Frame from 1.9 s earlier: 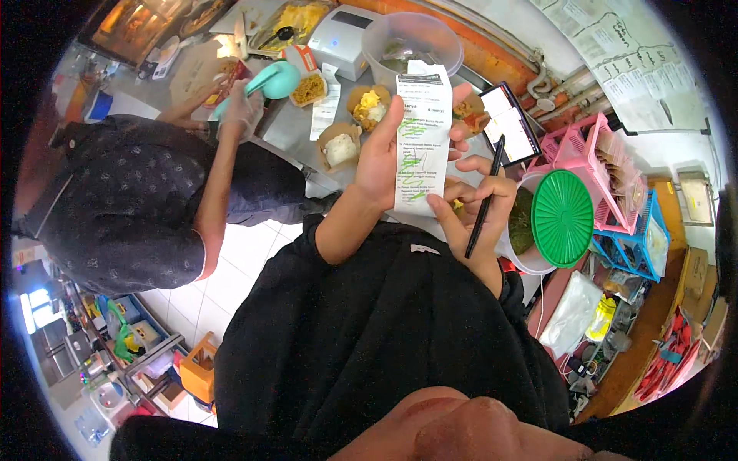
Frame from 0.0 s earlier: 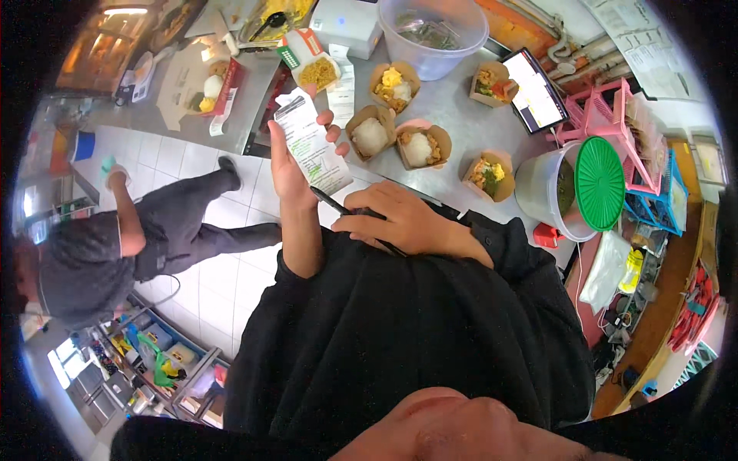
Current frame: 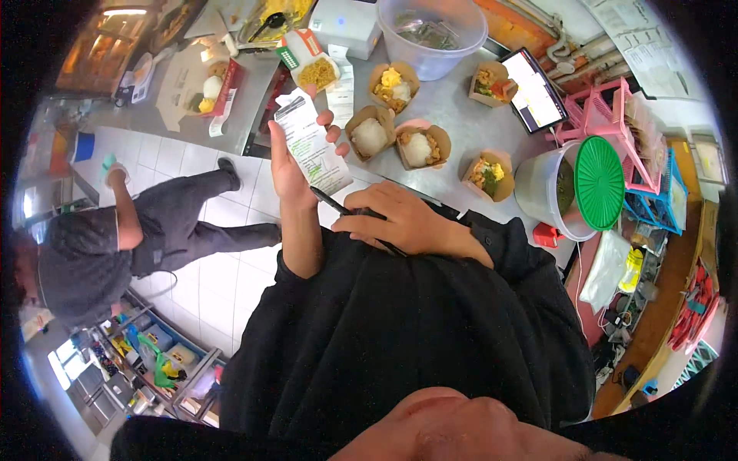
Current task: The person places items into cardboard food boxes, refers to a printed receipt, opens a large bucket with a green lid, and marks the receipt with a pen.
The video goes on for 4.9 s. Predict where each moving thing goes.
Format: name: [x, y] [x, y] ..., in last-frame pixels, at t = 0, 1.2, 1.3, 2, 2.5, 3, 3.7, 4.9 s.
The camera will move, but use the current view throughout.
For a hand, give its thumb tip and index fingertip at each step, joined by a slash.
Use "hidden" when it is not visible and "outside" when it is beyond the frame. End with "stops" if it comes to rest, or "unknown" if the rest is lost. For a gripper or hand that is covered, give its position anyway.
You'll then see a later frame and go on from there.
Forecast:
printed receipt with green marks: [311, 143] [331, 141] [330, 140] [333, 140] [347, 143] [346, 148] [278, 143] [251, 224]
black pen: [357, 220] [361, 216] [360, 216] [411, 167] [402, 169] [399, 170] [476, 134] [410, 128]
left hand: [268, 119]/[314, 88] [290, 112]/[340, 86] [290, 111]/[340, 86] [292, 104]/[342, 78] [311, 106]/[360, 83] [313, 107]/[360, 84] [245, 122]/[277, 85] [217, 219]/[223, 182]
right hand: [359, 234]/[342, 224] [362, 228]/[348, 222] [363, 230]/[347, 223] [374, 187]/[394, 171] [370, 188]/[390, 174] [370, 188]/[386, 177] [467, 116]/[469, 114] [400, 122]/[410, 120]

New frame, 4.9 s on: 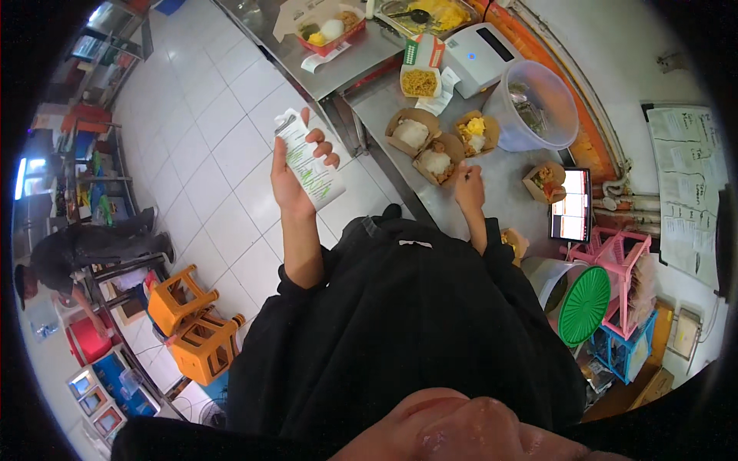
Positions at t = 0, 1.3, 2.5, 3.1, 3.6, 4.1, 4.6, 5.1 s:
printed receipt with green marks: [309, 159] [342, 152] [381, 122] [374, 122] [361, 117] [377, 120] [379, 127] [389, 128]
black pen: [467, 175] [447, 165] hidden [471, 239] [467, 237] [469, 195] [460, 172] [458, 191]
left hand: [283, 133]/[312, 107] [321, 125]/[351, 105] [360, 88]/[408, 80] [354, 87]/[397, 77] [341, 84]/[381, 69] [358, 86]/[402, 76] [353, 93]/[407, 80] [365, 95]/[420, 86]
right hand: [463, 164]/[470, 168] [454, 170]/[456, 167] [441, 226]/[443, 241] [458, 238]/[463, 241] [456, 232]/[460, 232] [460, 194]/[469, 179] [451, 175]/[462, 160] [450, 187]/[469, 166]

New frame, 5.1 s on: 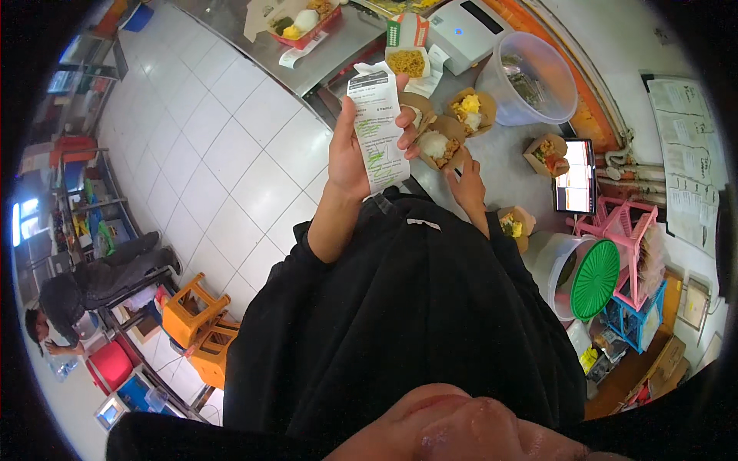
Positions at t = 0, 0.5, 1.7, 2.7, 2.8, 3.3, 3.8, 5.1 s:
printed receipt with green marks: [378, 127] [396, 126] [373, 117] [390, 129] [388, 128] [500, 157] [535, 184] [578, 189]
black pen: [458, 173] [450, 198] [481, 148] [488, 174] [535, 184] [524, 200] [550, 217] [586, 237]
cardboard box with plain rice: [419, 114] [419, 114] [419, 114] [419, 114] [419, 114] [410, 115] [387, 100] [422, 65]
left hand: [348, 94]/[407, 76] [364, 90]/[424, 78] [339, 81]/[395, 59] [353, 88]/[412, 71] [348, 89]/[405, 68] [406, 118]/[391, 113] [370, 104]/[374, 101] [487, 101]/[471, 63]
right hand: [448, 170]/[466, 146] [444, 200]/[460, 179] [473, 128]/[456, 139] [460, 156]/[456, 152] [494, 138]/[492, 129] [496, 179]/[512, 188] [534, 202]/[544, 211] [583, 214]/[585, 218]

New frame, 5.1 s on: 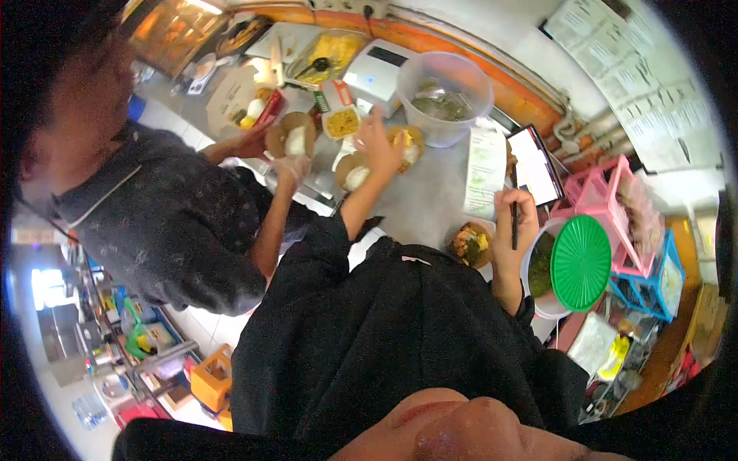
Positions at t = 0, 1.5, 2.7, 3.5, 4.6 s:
printed receipt with green marks: [484, 173] [518, 186] [530, 185] [529, 190] [521, 181]
black pen: [514, 217] [535, 227] [541, 232] [536, 239] [532, 226]
left hand: [401, 132]/[372, 105] [427, 200]/[431, 203] [331, 162]/[324, 157] [305, 129]/[296, 115] [366, 131]/[319, 100]
right hand: [502, 195]/[504, 198] [527, 211]/[528, 211] [539, 205]/[538, 207] [535, 213]/[535, 213] [529, 202]/[529, 203]

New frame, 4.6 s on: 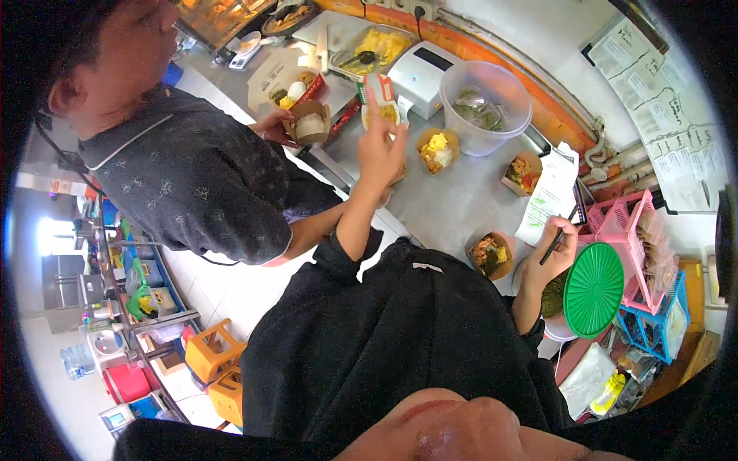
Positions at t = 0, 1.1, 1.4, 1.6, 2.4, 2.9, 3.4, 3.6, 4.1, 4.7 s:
printed receipt with green marks: [549, 196] [571, 234] [566, 219] [564, 213] [557, 210] [539, 198] [533, 191] [532, 191] [538, 196] [545, 197]
black pen: [555, 242] [572, 273] [569, 263] [566, 257] [560, 256] [544, 256] [546, 240] [545, 240] [549, 242] [554, 244]
cardboard box with rice and chicken: [397, 171] [397, 171] [397, 171] [397, 171] [397, 171] [397, 171] [442, 202] [456, 203] [480, 206] [480, 206]
cardboard box with greens, egg and chicken: [490, 255] [492, 248] [501, 196] [492, 181] [487, 257] stops
left hand: [406, 126]/[364, 89] [479, 238]/[486, 222] [483, 195]/[478, 191] [468, 172]/[470, 172] [481, 254]/[475, 250] [419, 182]/[418, 172] [424, 194]/[421, 190] [440, 202]/[438, 196] [437, 188]/[435, 185] [431, 160]/[423, 163]
right hand: [554, 218]/[554, 219] [571, 257]/[572, 258] [569, 244]/[569, 244] [566, 235]/[566, 236] [559, 234]/[560, 234] [544, 229]/[547, 227] [538, 221]/[541, 221] [537, 220]/[539, 220] [541, 224]/[544, 225] [546, 226]/[550, 227]

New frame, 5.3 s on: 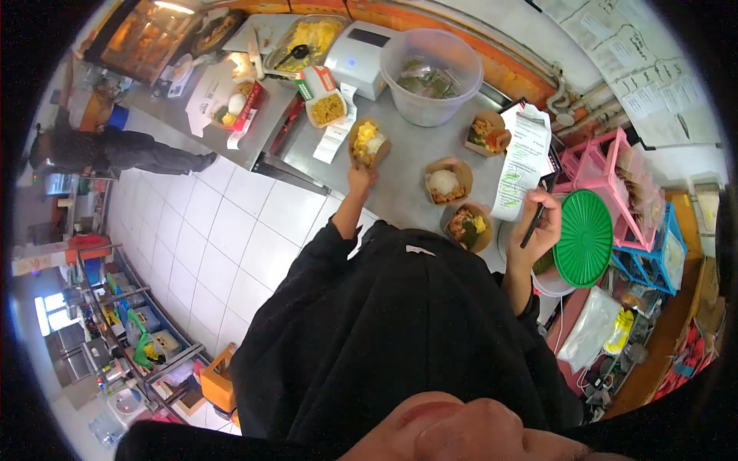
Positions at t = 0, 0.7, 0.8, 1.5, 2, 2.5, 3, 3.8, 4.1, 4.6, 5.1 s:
printed receipt with green marks: [522, 164] [498, 157] [500, 158] [490, 159] [508, 158] [513, 156] [517, 156] [491, 130] [495, 133] [513, 145] [528, 160]
black pen: [536, 217] [520, 200] [521, 203] [513, 203] [527, 199] [532, 197] [533, 201] [516, 170] [520, 172] [531, 189] [542, 210]
cardboard box with egg and rice: [369, 142] [322, 155] [326, 152] [360, 145] [379, 136] stops
left hand: [362, 160]/[368, 162] [336, 166]/[312, 166] [336, 169]/[311, 160] [343, 152]/[333, 135] [444, 247]/[454, 245] [387, 169]/[384, 150] [435, 241]/[446, 242] [448, 226]/[444, 222] [451, 225]/[458, 210] [439, 239]/[436, 238] [409, 169]/[410, 144]
right hand: [528, 194]/[530, 194] [510, 185]/[512, 184] [510, 186]/[511, 185] [504, 187]/[505, 185] [519, 184]/[520, 183] [523, 181]/[524, 181] [524, 184]/[525, 183] [504, 158]/[505, 157] [510, 159]/[509, 158] [522, 172]/[524, 172] [536, 187]/[538, 188]

